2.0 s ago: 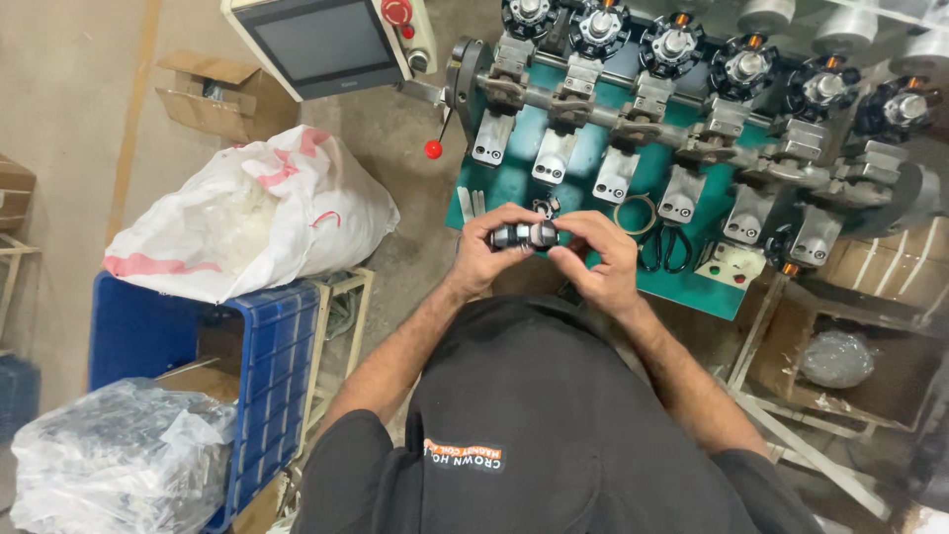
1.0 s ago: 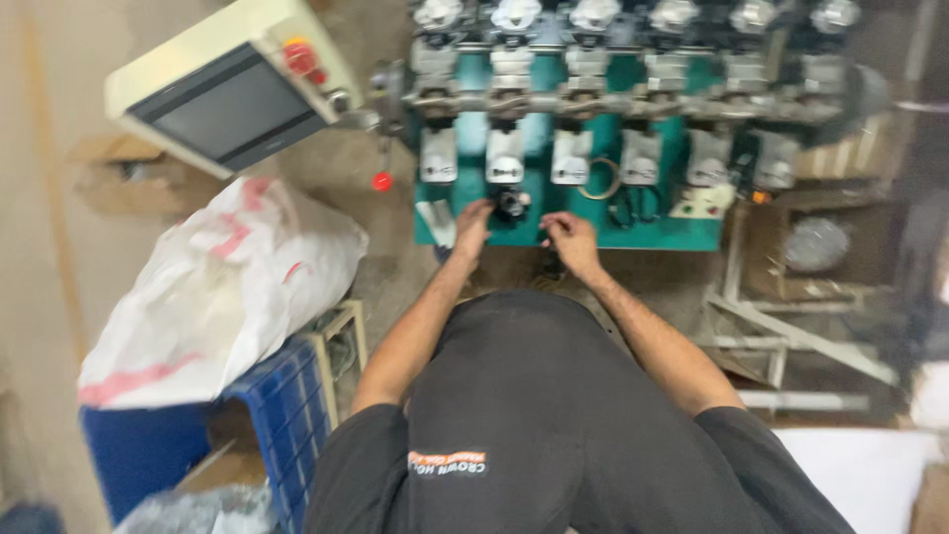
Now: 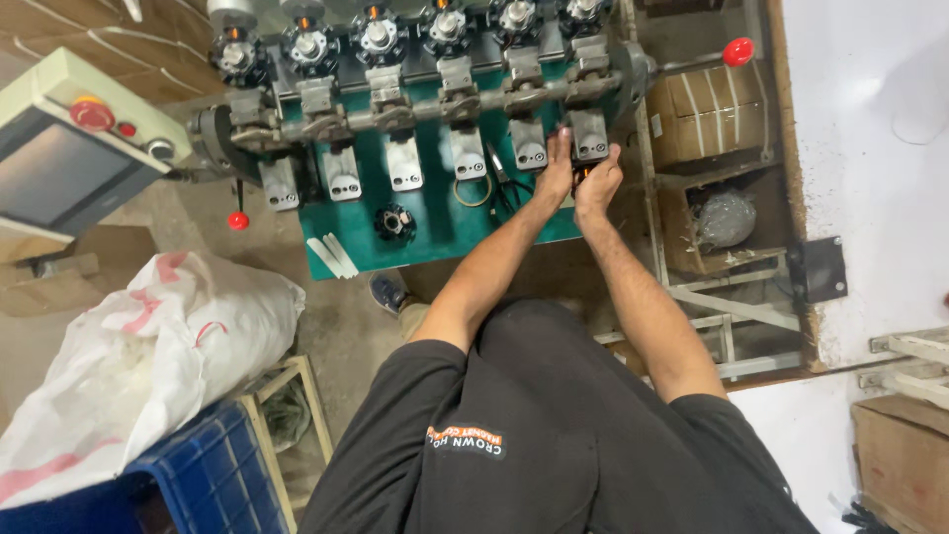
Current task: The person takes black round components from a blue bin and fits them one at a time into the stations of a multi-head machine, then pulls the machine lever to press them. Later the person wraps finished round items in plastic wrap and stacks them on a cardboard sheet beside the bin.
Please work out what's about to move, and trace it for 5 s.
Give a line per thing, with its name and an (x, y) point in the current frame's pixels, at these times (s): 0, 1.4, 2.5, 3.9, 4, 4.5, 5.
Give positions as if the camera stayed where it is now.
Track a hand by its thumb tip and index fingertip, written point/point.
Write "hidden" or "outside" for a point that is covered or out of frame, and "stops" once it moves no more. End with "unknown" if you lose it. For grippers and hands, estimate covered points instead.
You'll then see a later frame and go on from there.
black round stator: (393, 223) (393, 223) (393, 223) (393, 223) (393, 223) (389, 230) (591, 312)
black round stator with copper coil: (581, 169) (360, 265) (294, 300) (355, 305) (368, 300) (391, 222) (600, 303)
left hand: (569, 118)/(558, 118) (340, 239)/(369, 241) (294, 292)/(298, 291) (356, 306)/(373, 276) (379, 294)/(390, 277) (394, 207)/(389, 199) (481, 267)/(485, 259)
right hand: (617, 123)/(579, 145) (379, 239)/(367, 233) (341, 271)/(343, 278) (376, 309)/(371, 290) (382, 301)/(385, 286) (381, 218)/(396, 226) (607, 297)/(591, 289)

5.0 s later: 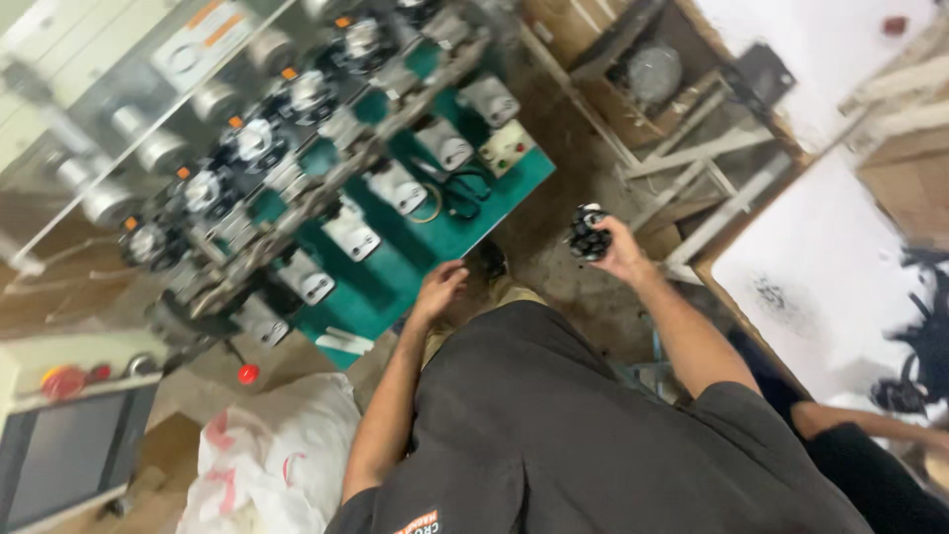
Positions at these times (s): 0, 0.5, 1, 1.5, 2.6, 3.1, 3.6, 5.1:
black round stator: (587, 237) (831, 293) hidden hidden hidden hidden hidden hidden
black round stator with copper coil: (590, 227) (852, 297) hidden hidden hidden hidden hidden hidden
left hand: (470, 264)/(469, 254) (428, 304)/(428, 309) (424, 333)/(419, 339) (473, 514)/(478, 510) outside outside outside outside
right hand: (594, 218)/(575, 219) (851, 288)/(830, 297) (506, 200)/(504, 203) (357, 381)/(361, 378) outside outside outside outside

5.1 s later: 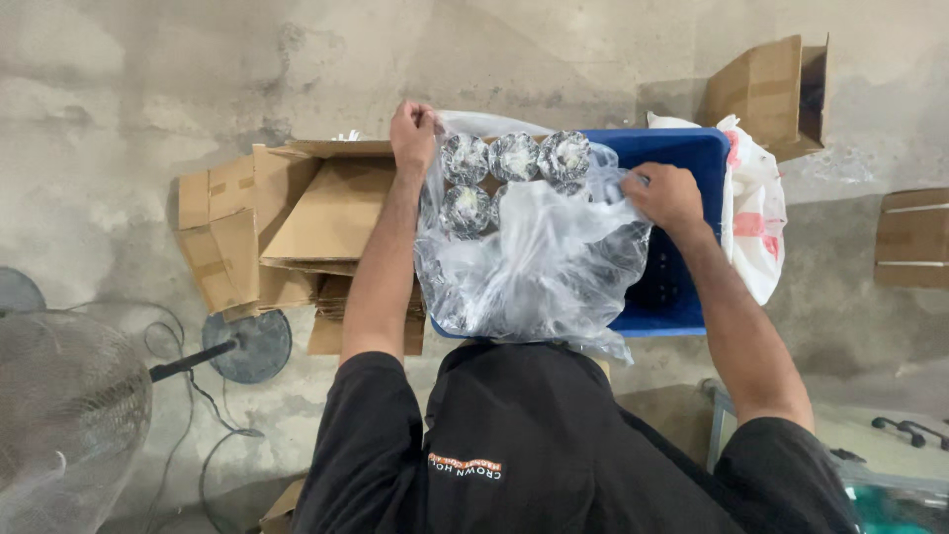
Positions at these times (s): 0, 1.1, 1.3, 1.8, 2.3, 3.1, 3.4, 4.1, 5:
large clear plastic bag: (534, 252) (517, 344) (531, 357) (526, 368) (505, 344) (498, 343) (509, 334) (637, 234) (637, 234)
plastic-wrapped round component: hidden (563, 254) (563, 254) (563, 254) (563, 254) (563, 254) (563, 254) (555, 254) (652, 299)
left hand: (437, 106)/(437, 102) (435, 335)/(424, 324) (458, 359)/(447, 352) (520, 338)/(521, 333) (498, 330)/(474, 314) (512, 357)/(509, 335) (525, 330)/(520, 311) (595, 325)/(597, 313) (659, 284)/(655, 281)
right hand: (630, 176)/(634, 173) (578, 341)/(576, 309) (596, 360)/(586, 339) (542, 373)/(535, 360) (578, 356)/(572, 350) (516, 350)/(509, 331) (578, 338)/(574, 329) (563, 234)/(571, 232) (637, 284)/(633, 285)

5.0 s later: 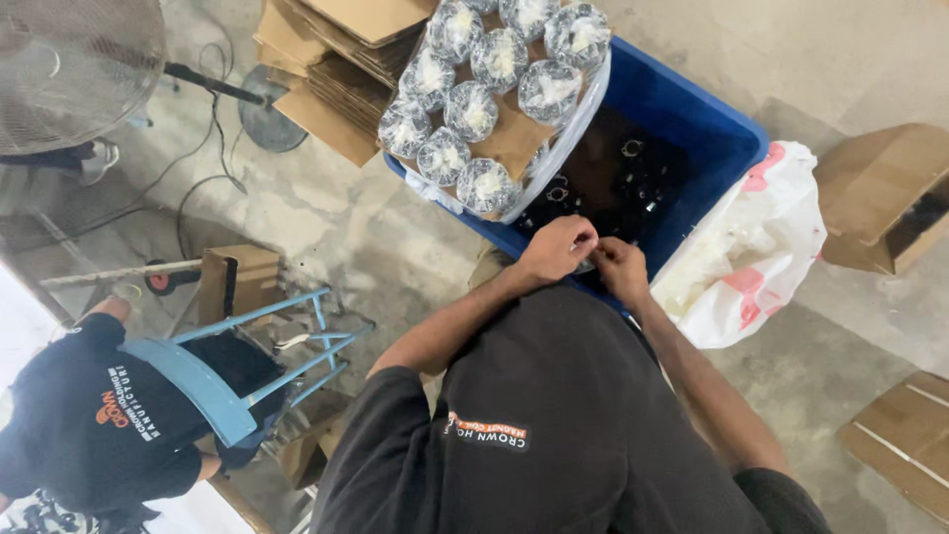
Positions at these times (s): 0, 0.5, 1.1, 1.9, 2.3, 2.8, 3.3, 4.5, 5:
plastic-wrapped round component: (485, 185) (490, 187) (573, 213) hidden hidden hidden hidden hidden hidden
plastic-wrapped round component: (550, 90) (550, 90) (550, 90) (555, 84) (573, 108) (568, 226) (589, 196) hidden hidden
plastic-wrapped round component: (577, 36) (577, 36) (577, 36) (577, 36) (577, 36) (577, 36) (577, 36) (593, 44) (579, 120)
bunch of clear plastic wrappers: hidden (579, 260) (586, 264) (615, 251) (566, 226) (582, 273) (598, 269) (596, 217) (577, 206)
left hand: (596, 242)/(594, 237) (497, 190)/(489, 195) (543, 218)/(545, 226) (561, 99)/(541, 102) (557, 104)/(545, 115) (564, 213)/(555, 219) (561, 226)/(548, 226) (597, 24)/(594, 38) (591, 124)/(586, 87)
right hand: (592, 246)/(589, 247) (560, 209)/(561, 218) (593, 203)/(581, 196) (606, 208)/(611, 212) (603, 155)/(578, 153) (580, 227)/(566, 225) (611, 213)/(599, 210) (624, 145)/(601, 134) (595, 148)/(599, 126)

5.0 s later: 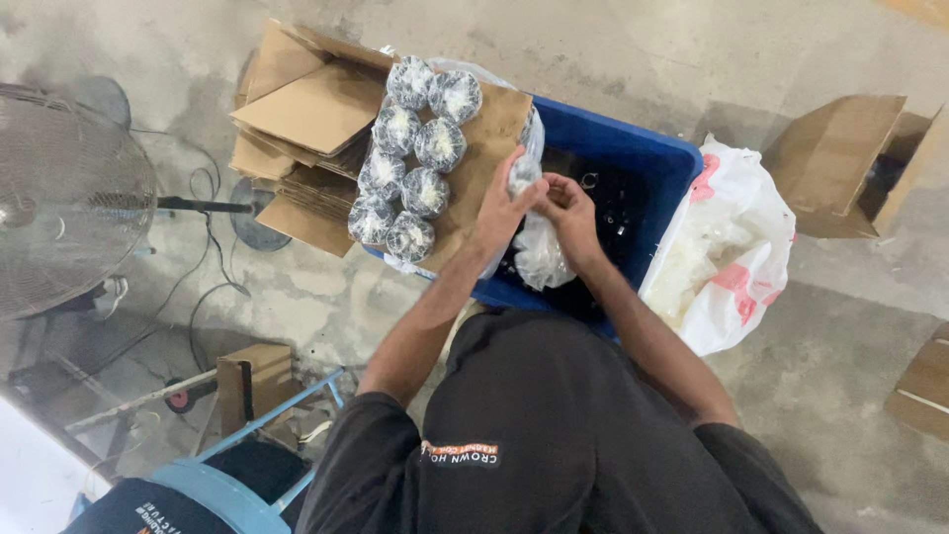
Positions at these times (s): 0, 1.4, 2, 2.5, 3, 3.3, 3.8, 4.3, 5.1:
plastic-wrapped round component: (455, 96) (464, 95) (549, 254) hidden hidden hidden hidden hidden hidden
plastic-wrapped round component: (439, 145) (439, 145) (439, 145) (444, 142) (525, 202) (536, 269) (544, 272) hidden hidden
plastic-wrapped round component: (424, 193) (424, 193) (424, 193) (424, 193) (424, 193) (424, 193) (424, 193) (424, 192) (539, 274)
bunch of clear plastic wrappers: (543, 252) (572, 271) (575, 291) (580, 268) (538, 272) (570, 308) (590, 296) (569, 288) (573, 292)
left hand: (534, 180)/(523, 149) (459, 87)/(448, 96) (525, 286)/(511, 289) (452, 146)/(445, 153) (512, 205)/(510, 208) (534, 266)/(529, 270) (497, 273)/(491, 272) (439, 189)/(426, 194) (489, 277)/(487, 276)
right hand: (545, 198)/(544, 178) (562, 216)/(548, 212) (579, 241)/(573, 246) (580, 248)/(597, 254) (537, 205)/(518, 209) (550, 276)/(542, 276) (571, 267)/(577, 268) (561, 255)/(551, 242) (566, 263)/(565, 263)

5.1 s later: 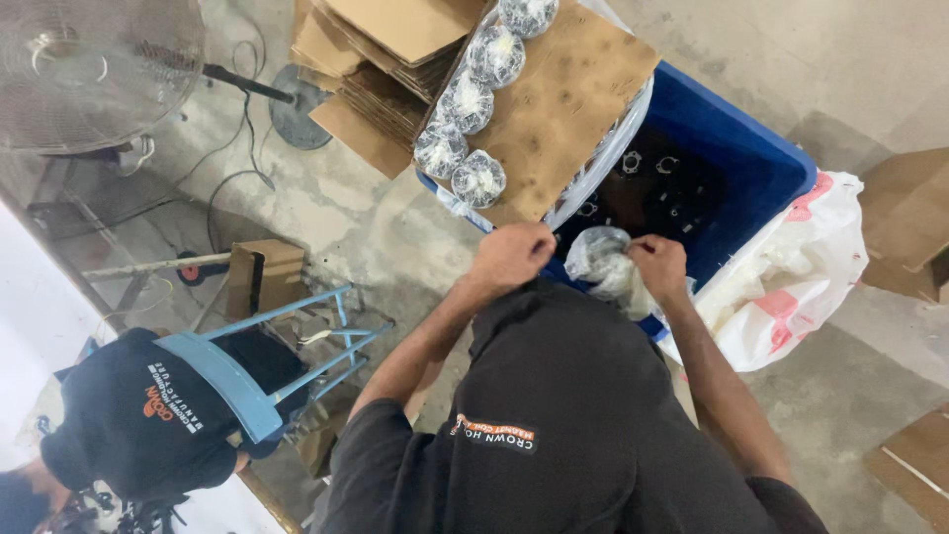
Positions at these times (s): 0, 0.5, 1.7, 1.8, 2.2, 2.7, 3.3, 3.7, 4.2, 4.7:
plastic-wrapped round component: (477, 179) (484, 177) (593, 253) hidden hidden hidden hidden hidden hidden hidden
bunch of clear plastic wrappers: (623, 279) (629, 268) (634, 285) (637, 297) (648, 259) (655, 262) (702, 299) (681, 298) (664, 305) (655, 279)
left hand: (551, 244)/(548, 242) (485, 182)/(477, 180) (559, 258)/(550, 256) (573, 257)/(567, 243) (618, 218)/(614, 176) (613, 216)/(629, 191) (641, 248)/(650, 233) (628, 256)/(626, 251) (648, 271)/(645, 260) (661, 283)/(667, 265)
right hand: (625, 247)/(623, 247) (629, 245)/(638, 245) (627, 245)/(626, 246) (612, 262)/(616, 259) (629, 228)/(633, 223) (617, 231)/(620, 231) (709, 248)/(696, 250) (690, 245)/(683, 248) (675, 246)/(665, 249) (687, 244)/(680, 233)

